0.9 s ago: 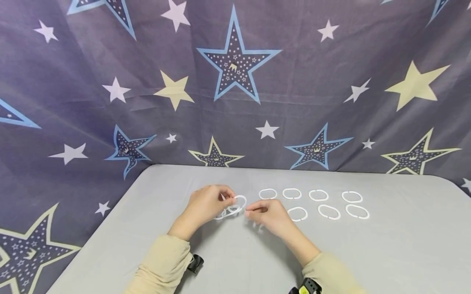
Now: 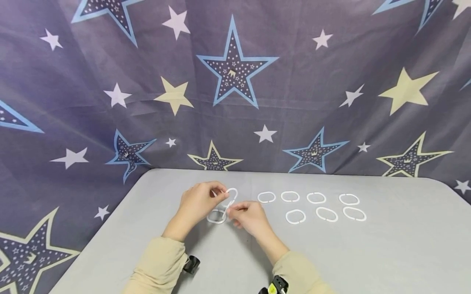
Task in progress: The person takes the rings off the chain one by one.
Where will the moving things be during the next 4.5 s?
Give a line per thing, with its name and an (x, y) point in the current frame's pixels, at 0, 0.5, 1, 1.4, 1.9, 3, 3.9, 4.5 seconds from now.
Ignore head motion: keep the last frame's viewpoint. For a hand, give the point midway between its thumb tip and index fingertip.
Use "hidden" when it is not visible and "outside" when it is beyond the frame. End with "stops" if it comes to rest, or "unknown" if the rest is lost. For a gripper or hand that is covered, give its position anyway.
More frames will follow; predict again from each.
white plastic C-ring: (229, 198) (230, 198) (229, 197) (227, 196) (224, 199) (220, 200) stops
left hand: (224, 193) (225, 194) (224, 192) (220, 191) (217, 192) (212, 194) stops

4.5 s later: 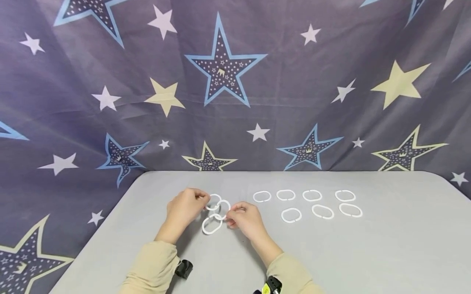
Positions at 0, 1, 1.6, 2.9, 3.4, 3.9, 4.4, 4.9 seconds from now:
white plastic C-ring: (213, 202) (211, 203) (208, 200) (219, 197) (230, 196) (235, 195) stops
left hand: (204, 196) (204, 197) (200, 194) (216, 190) (226, 190) (231, 189) stops

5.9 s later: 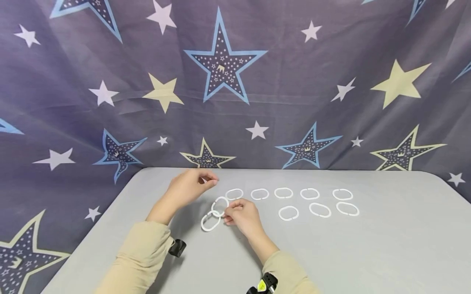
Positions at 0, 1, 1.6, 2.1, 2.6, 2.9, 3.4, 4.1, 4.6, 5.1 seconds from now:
left hand: (214, 181) (199, 205) (199, 225) (201, 224) (201, 219) (201, 214) (202, 209) stops
right hand: (221, 209) (222, 209) (222, 209) (221, 209) (221, 209) (222, 208) (220, 204) (219, 204) (220, 202) (228, 197)

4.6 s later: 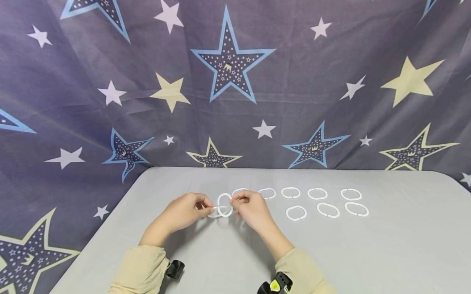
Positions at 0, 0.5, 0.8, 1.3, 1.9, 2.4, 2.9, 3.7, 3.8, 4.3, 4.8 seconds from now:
white plastic C-ring: (225, 205) (236, 203) (242, 202) (253, 200) (265, 200) (269, 207) (269, 211) stops
white plastic C-ring: (218, 212) (217, 213) (218, 212) (217, 212) (218, 213) (218, 213) (218, 214) (225, 216) (226, 216) (228, 208) (234, 207)
left hand: (209, 209) (209, 209) (209, 208) (209, 208) (209, 208) (210, 209) (210, 209) (217, 211) (218, 210) (220, 203) (224, 200)
right hand: (227, 201) (235, 196) (241, 194) (250, 191) (260, 192) (264, 198) (264, 203) stops

